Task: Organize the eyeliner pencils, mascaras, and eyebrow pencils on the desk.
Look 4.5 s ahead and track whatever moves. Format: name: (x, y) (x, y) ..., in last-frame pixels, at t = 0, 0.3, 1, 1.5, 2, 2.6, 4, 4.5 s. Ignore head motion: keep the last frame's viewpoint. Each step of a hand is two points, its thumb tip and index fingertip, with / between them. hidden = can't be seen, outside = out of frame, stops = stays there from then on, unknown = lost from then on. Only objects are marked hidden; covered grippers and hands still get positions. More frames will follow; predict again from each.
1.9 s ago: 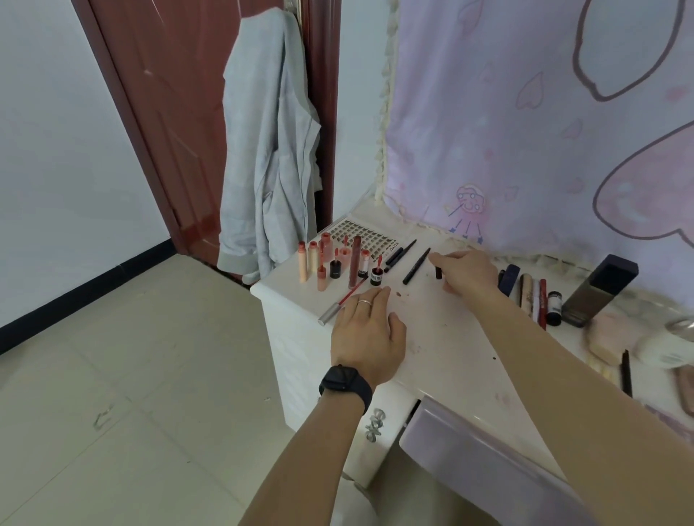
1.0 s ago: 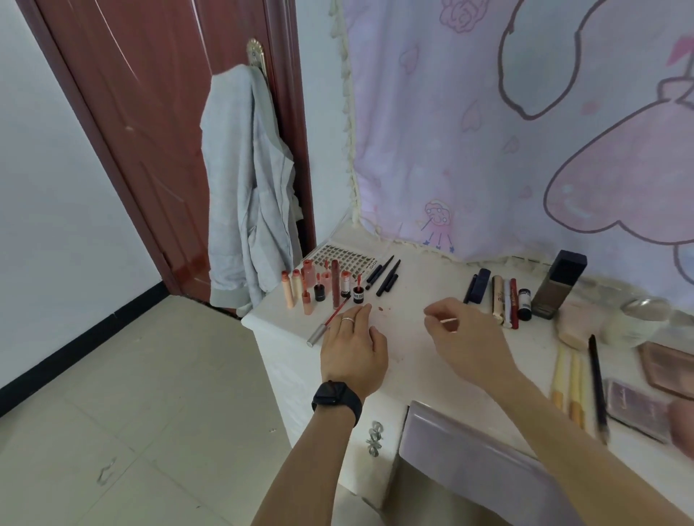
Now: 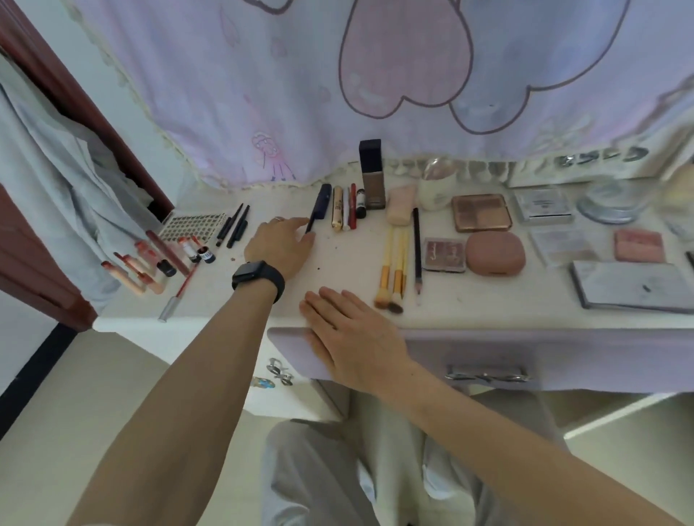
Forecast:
thin black eyeliner pencil: (313, 214) (305, 219) (298, 255) (356, 311) (385, 321) (392, 334) (313, 266) (268, 243)
short black eyeliner cap: hidden hidden hidden hidden hidden hidden (309, 295) (273, 275)
left hand: (310, 230)/(307, 221) (285, 233)/(285, 247) (274, 293)/(275, 288) (308, 328)/(314, 319) (331, 327)/(348, 340) (376, 335)/(364, 372) (308, 291)/(312, 277) (272, 270)/(288, 263)
right hand: (312, 329)/(309, 301) (314, 330)/(311, 301) (309, 316)/(310, 293) (406, 289)/(395, 293) (437, 303)/(425, 304) (433, 301)/(422, 308) (325, 304)/(322, 294) (294, 289)/(283, 279)

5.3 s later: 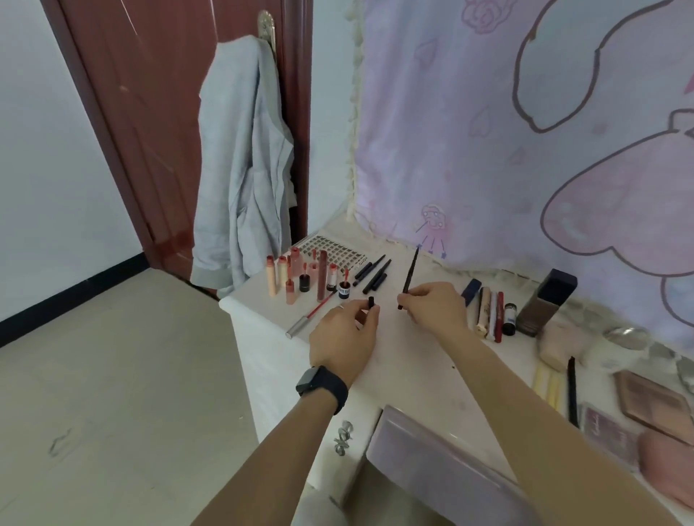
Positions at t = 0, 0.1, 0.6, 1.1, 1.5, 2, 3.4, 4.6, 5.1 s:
thin black eyeliner pencil: (410, 277) (401, 281) (394, 282) stops
short black eyeliner cap: (371, 304) (367, 300) (364, 300) (367, 299) (381, 308) (391, 292) stops
navy cosmetic tube with white tip: (471, 292) (471, 292) (471, 292) (471, 292) (471, 292) (471, 292) (456, 282) outside outside
left hand: (373, 304)/(369, 302) (372, 301)/(368, 298) (366, 301)/(361, 298) (373, 301)/(367, 306) (386, 309)/(373, 307) (368, 314)/(373, 306) (385, 330)/(389, 325) outside/(540, 523) outside
right hand: (400, 296)/(400, 298) (396, 296)/(399, 302) (382, 296)/(390, 300) (389, 293)/(387, 298) (381, 292)/(379, 294) (398, 276)/(399, 285) (460, 281)/(469, 289) outside outside

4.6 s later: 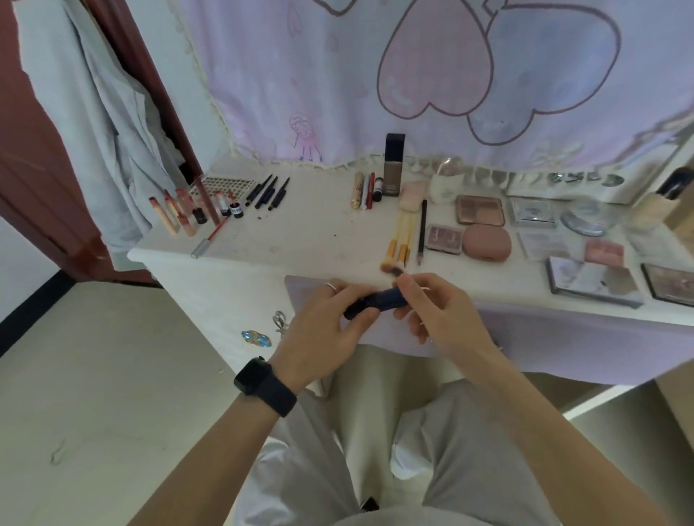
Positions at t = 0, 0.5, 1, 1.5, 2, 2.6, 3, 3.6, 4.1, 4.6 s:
navy cosmetic tube with white tip: (369, 304) (378, 321) (361, 317) (325, 278) (244, 238) (228, 220) (224, 221) (222, 229) stops
navy square cap: hidden hidden (433, 294) (402, 278) (353, 257) (264, 231) (250, 230) (244, 235) stops
left hand: (373, 309)/(379, 291) (384, 314)/(378, 321) (367, 313)/(366, 320) (314, 273)/(338, 278) (254, 238)/(248, 238) (233, 223)/(231, 224) (230, 224)/(226, 226) (222, 230)/(216, 219) (253, 214)/(254, 191) (356, 214)/(347, 196)
right hand: (403, 275)/(392, 287) (411, 294)/(401, 319) (441, 267)/(446, 300) (414, 262)/(381, 275) (355, 249)/(349, 261) (264, 231)/(269, 229) (248, 235)/(257, 231) (244, 242)/(255, 232) (295, 262)/(287, 248) (448, 273)/(449, 270)

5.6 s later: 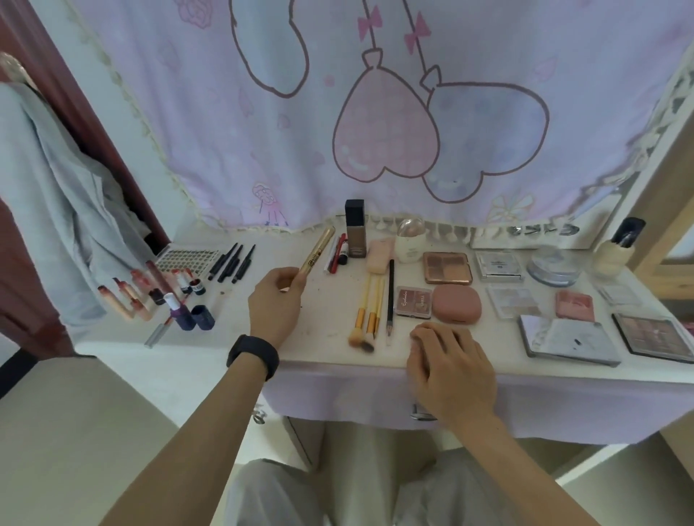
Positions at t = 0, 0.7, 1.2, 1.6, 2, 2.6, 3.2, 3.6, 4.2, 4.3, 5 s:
gold mascara tube: (311, 258) (348, 334) (341, 336) (341, 326) (321, 342) (333, 345) (339, 346) (340, 354) (335, 354) (335, 354) (314, 358)
left hand: (303, 273)/(301, 271) (329, 335)/(337, 339) (318, 339)/(312, 361) (324, 328)/(307, 348) (312, 317)/(300, 373) (315, 325)/(308, 378) (345, 342)/(351, 348) (342, 348)/(352, 354) (338, 345)/(346, 357) (337, 345)/(346, 356) (307, 343)/(321, 371)
right hand: (418, 347)/(419, 337) (366, 309)/(362, 326) (354, 303)/(358, 328) (358, 293)/(359, 319) (350, 312)/(342, 325) (358, 315)/(359, 340) (381, 335)/(373, 335) (376, 336)/(376, 348) (368, 338)/(363, 335) (370, 327)/(365, 353) (376, 347)/(365, 340)

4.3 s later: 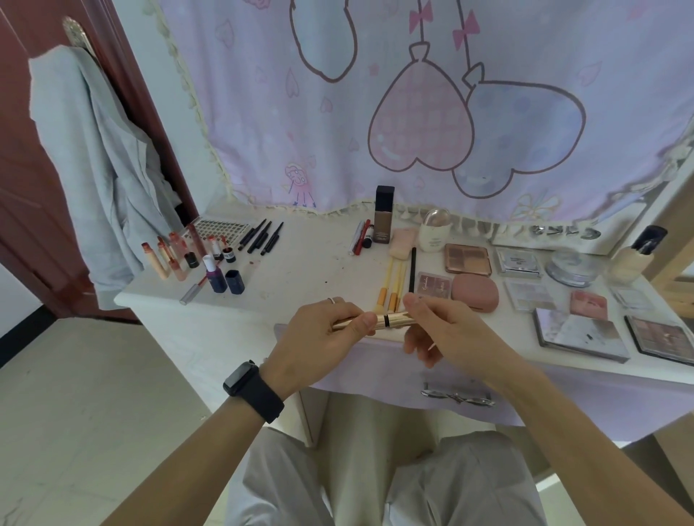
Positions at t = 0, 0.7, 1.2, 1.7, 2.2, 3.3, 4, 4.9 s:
gold mascara tube: (362, 322) (343, 323) (341, 327) (326, 338) (293, 291) (264, 280) (256, 281) (252, 280)
mascara wand with gold handle: hidden (396, 314) (396, 316) (419, 318) (394, 281) (288, 274) (262, 281) (263, 280)
left hand: (369, 311)/(374, 324) (342, 306)/(351, 334) (336, 310)/(344, 340) (327, 320)/(320, 360) (282, 302)/(304, 301) (260, 291)/(250, 287) (249, 294)/(243, 287) (235, 300)/(233, 292)
right hand: (401, 298)/(393, 322) (404, 315)/(396, 307) (409, 320)/(399, 308) (434, 325)/(427, 313) (414, 297)/(402, 297) (290, 276)/(294, 292) (264, 280)/(274, 300) (269, 295)/(268, 311)

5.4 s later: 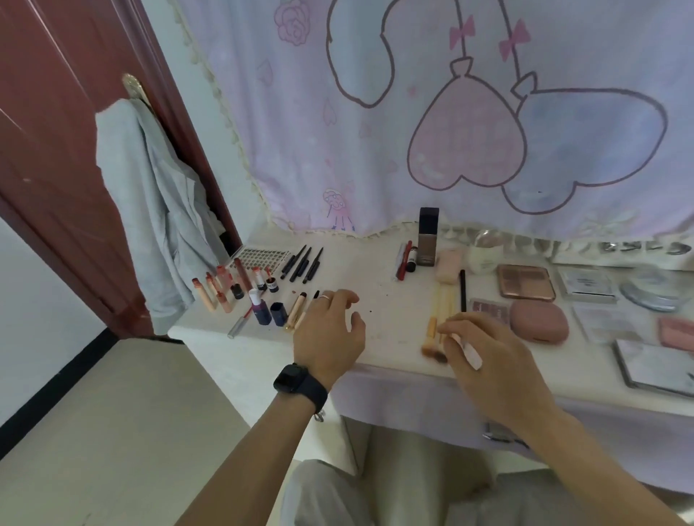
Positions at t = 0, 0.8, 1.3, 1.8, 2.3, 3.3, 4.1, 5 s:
slim silver mascara: (398, 259) (405, 257) (396, 263) (433, 314) (451, 381) (452, 305) (439, 259) (438, 256)
left hand: (355, 313)/(354, 296) (409, 268)/(397, 281) (383, 274)/(385, 283) (403, 337)/(405, 331) (437, 393)/(438, 376) (440, 301)/(445, 306) (428, 247)/(433, 254) (417, 246)/(426, 264)
right hand: (448, 343)/(441, 333) (493, 354)/(499, 359) (494, 356)/(499, 359) (497, 347)/(497, 343) (482, 363)/(476, 376) (472, 282)/(470, 301) (459, 244)/(452, 248) (476, 245)/(469, 239)

